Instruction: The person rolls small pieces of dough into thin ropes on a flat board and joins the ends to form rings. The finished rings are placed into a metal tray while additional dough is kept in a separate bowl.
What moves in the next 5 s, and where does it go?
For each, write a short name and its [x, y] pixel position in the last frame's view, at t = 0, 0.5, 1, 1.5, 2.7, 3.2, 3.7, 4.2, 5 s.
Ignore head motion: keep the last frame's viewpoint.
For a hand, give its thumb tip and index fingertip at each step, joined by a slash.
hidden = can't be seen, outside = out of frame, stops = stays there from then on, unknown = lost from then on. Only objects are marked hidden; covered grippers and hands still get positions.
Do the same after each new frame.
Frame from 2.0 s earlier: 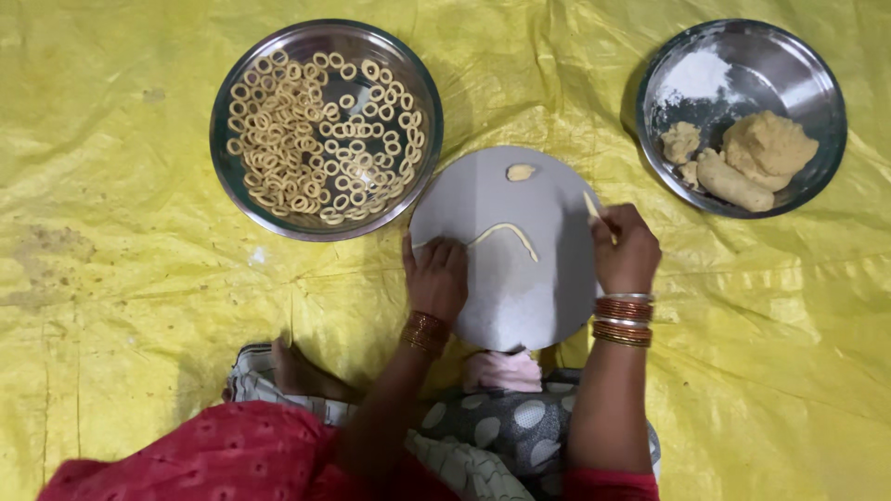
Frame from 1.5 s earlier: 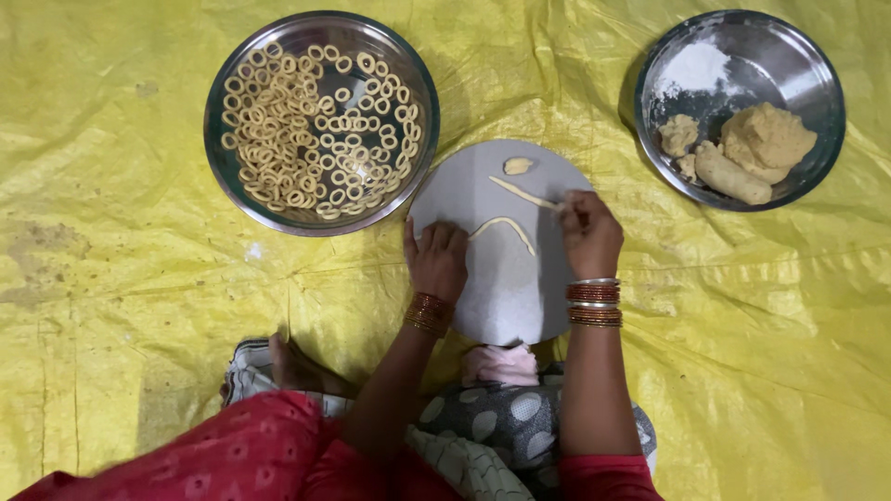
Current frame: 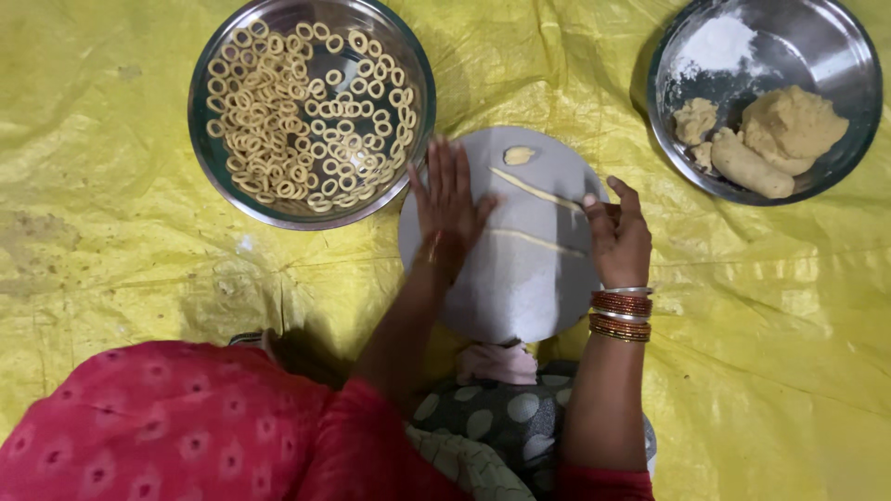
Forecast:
long thin dough rope: [512, 234] [516, 230] [529, 266] [539, 247] [530, 229] [556, 270] stops
small dough ring: hidden hidden hidden hidden hidden [489, 261] [464, 265] [458, 254] [462, 248]
left hand: [500, 192]/[456, 141] [509, 179]/[472, 125] [507, 241]/[472, 186] [513, 243]/[480, 186] [517, 196]/[474, 144] [477, 258]/[447, 211] [438, 273]/[440, 267] [446, 260]/[448, 250] [464, 258]/[454, 230]
right hand: [589, 199]/[611, 180] [578, 199]/[601, 180] [567, 203]/[593, 180] [567, 203]/[593, 180] [559, 205]/[586, 180] [556, 209]/[580, 179] [487, 255]/[486, 223] [477, 265]/[470, 253] [484, 254]/[474, 259]

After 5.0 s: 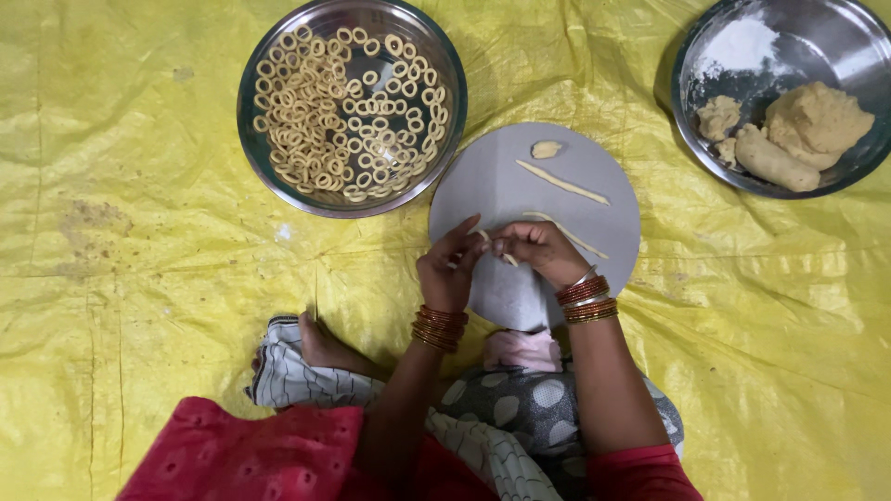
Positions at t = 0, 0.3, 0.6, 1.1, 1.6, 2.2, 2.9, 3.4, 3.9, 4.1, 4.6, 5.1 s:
small dough ring: [482, 237] [490, 239] [488, 242] [470, 234] [477, 243] [480, 238] [476, 238] [342, 112] hidden hidden hidden hidden
small dough strip: hidden hidden hidden [507, 245] [510, 246] [507, 242] [503, 235] [500, 233] [490, 244] [479, 248] hidden hidden
left hand: [483, 246]/[474, 218] [482, 240]/[490, 221] [484, 240]/[491, 214] [460, 239]/[446, 212] [484, 250]/[461, 215] [405, 207]/[420, 190] [475, 234]/[466, 233] [363, 120]/[351, 111] [428, 198]/[418, 175] [476, 206]/[453, 167] [524, 287]/[520, 222] [551, 286]/[538, 217]
right hand: [502, 243]/[493, 247] [502, 242]/[493, 247] [499, 244]/[491, 248] [509, 234]/[495, 236] [507, 234]/[498, 234] [509, 234]/[500, 235] [508, 235]/[502, 228] [506, 235]/[498, 227] [494, 240]/[493, 235] [511, 229]/[506, 221] [557, 203]/[551, 188] [555, 205]/[556, 193]

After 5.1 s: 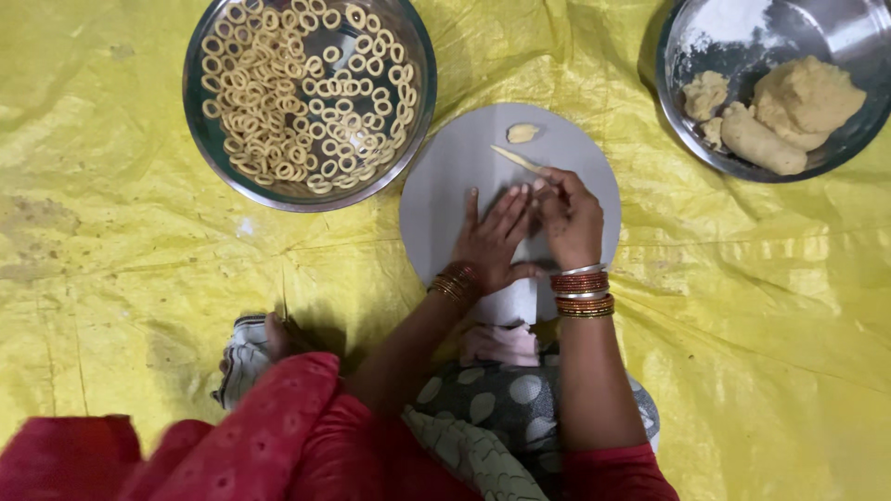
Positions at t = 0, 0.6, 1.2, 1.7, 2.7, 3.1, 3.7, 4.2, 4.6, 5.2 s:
small dough strip: hidden hidden [402, 241] hidden hidden hidden [469, 268] [462, 244] [458, 234] [465, 224]
left hand: [542, 274]/[527, 202] [395, 235]/[384, 207] [406, 246]/[393, 233] [450, 276]/[448, 260] [515, 289]/[472, 232] [518, 232]/[481, 171] [453, 273]/[452, 260] [452, 248]/[454, 241] [445, 239]/[447, 227] [463, 235]/[456, 210]
right hand: [545, 190]/[546, 178] [541, 185]/[540, 172] [535, 185]/[535, 174] [544, 185]/[544, 172] [557, 173]/[539, 173] [565, 172]/[537, 173] [530, 201]/[523, 179] [477, 250]/[467, 232] [475, 242]/[466, 234] [484, 229]/[476, 232]

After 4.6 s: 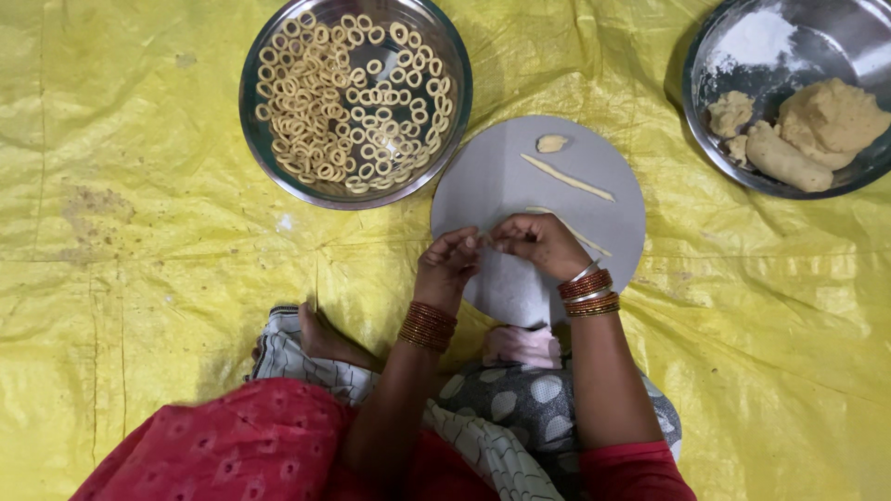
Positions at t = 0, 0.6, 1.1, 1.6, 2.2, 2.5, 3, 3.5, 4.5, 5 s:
long thin dough rope: [575, 234] [575, 234] [575, 234] [575, 234] [575, 234] [575, 234] [575, 234] [575, 234] [575, 234] [589, 257]
small dough strip: [484, 239] [492, 229] [496, 224] [487, 231] [486, 234] [479, 240] [478, 241] [482, 241] hidden hidden
left hand: [472, 243]/[475, 232] [490, 239]/[484, 215] [486, 236]/[498, 225] [487, 235]/[465, 200] [487, 238]/[471, 210] [480, 244]/[469, 220] [471, 239]/[465, 217] [484, 252]/[472, 218] [483, 139]/[484, 136] [578, 291]/[564, 221]
right hand: [501, 247]/[492, 239] [511, 235]/[502, 238] [523, 226]/[509, 232] [532, 209]/[516, 211] [533, 206]/[518, 206] [533, 203]/[519, 205] [531, 204]/[519, 204] [531, 206]/[519, 205] [610, 186]/[607, 181] [654, 178]/[642, 175]

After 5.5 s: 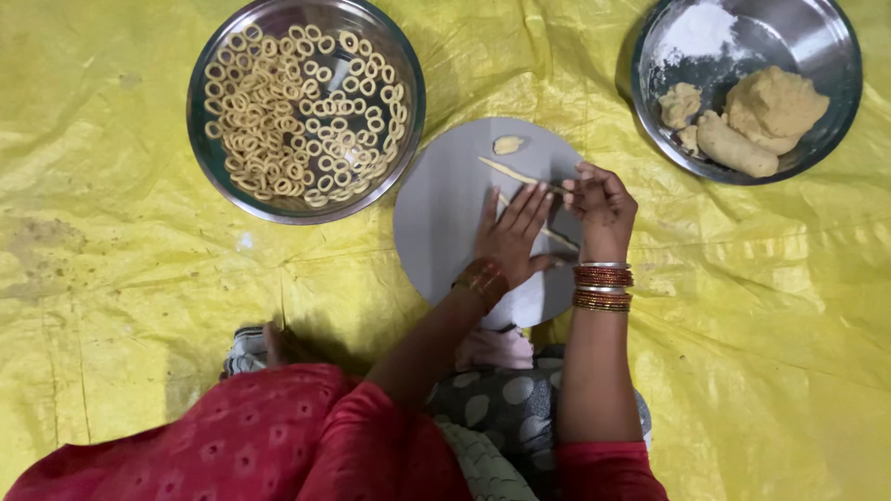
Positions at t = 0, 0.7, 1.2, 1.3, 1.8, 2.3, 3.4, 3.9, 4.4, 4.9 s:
long thin dough rope: [544, 231] [522, 260] [519, 265] [518, 266] [519, 280] [519, 294] [495, 262] [482, 267] [499, 257] [510, 304]
left hand: [555, 264]/[546, 196] [557, 228]/[543, 159] [531, 270]/[510, 209] [547, 241]/[529, 179] [528, 280]/[505, 217] [531, 272]/[510, 207] [572, 297]/[577, 231] [566, 308]/[564, 242] [588, 273]/[579, 211] [524, 286]/[494, 219]
right hand: [590, 170]/[580, 168] [590, 168]/[572, 170] [587, 166]/[562, 169] [588, 166]/[563, 169] [588, 167]/[560, 170] [585, 166]/[557, 168] [671, 169]/[628, 166] [661, 169]/[616, 166] stops

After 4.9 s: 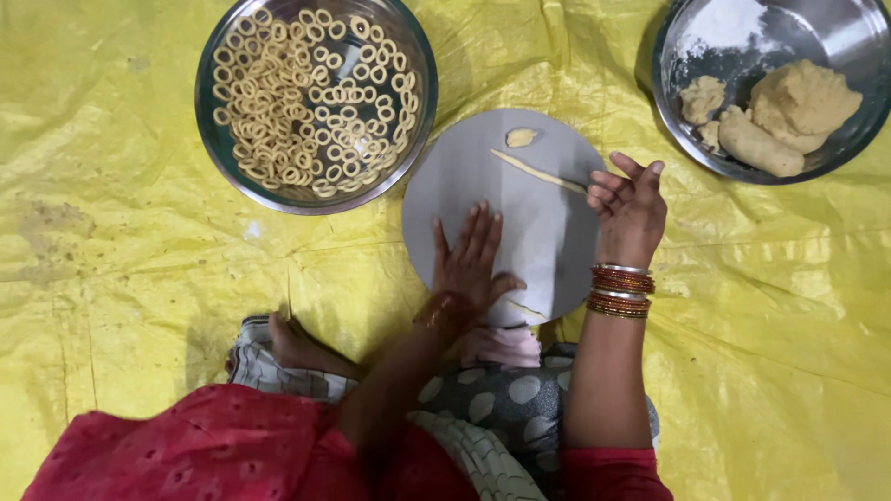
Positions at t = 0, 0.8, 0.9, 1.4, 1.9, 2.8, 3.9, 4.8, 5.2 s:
long thin dough rope: [510, 302] [514, 267] [516, 264] [509, 264] [492, 273] [504, 270] [496, 259] [490, 262] [500, 247]
left hand: [525, 283]/[495, 215] [532, 249]/[514, 180] [532, 246]/[512, 177] [525, 241]/[501, 175] [439, 254]/[406, 213] [515, 248]/[474, 187] [440, 247]/[414, 214] [442, 239]/[449, 221] [448, 237]/[453, 226]
right hand: [664, 165]/[615, 163] [653, 165]/[605, 163] [654, 165]/[607, 163] [652, 166]/[605, 164] [645, 164]/[600, 163] [539, 181]/[534, 178] [539, 180]/[535, 175] [479, 257]/[473, 250] [491, 230]/[482, 224]

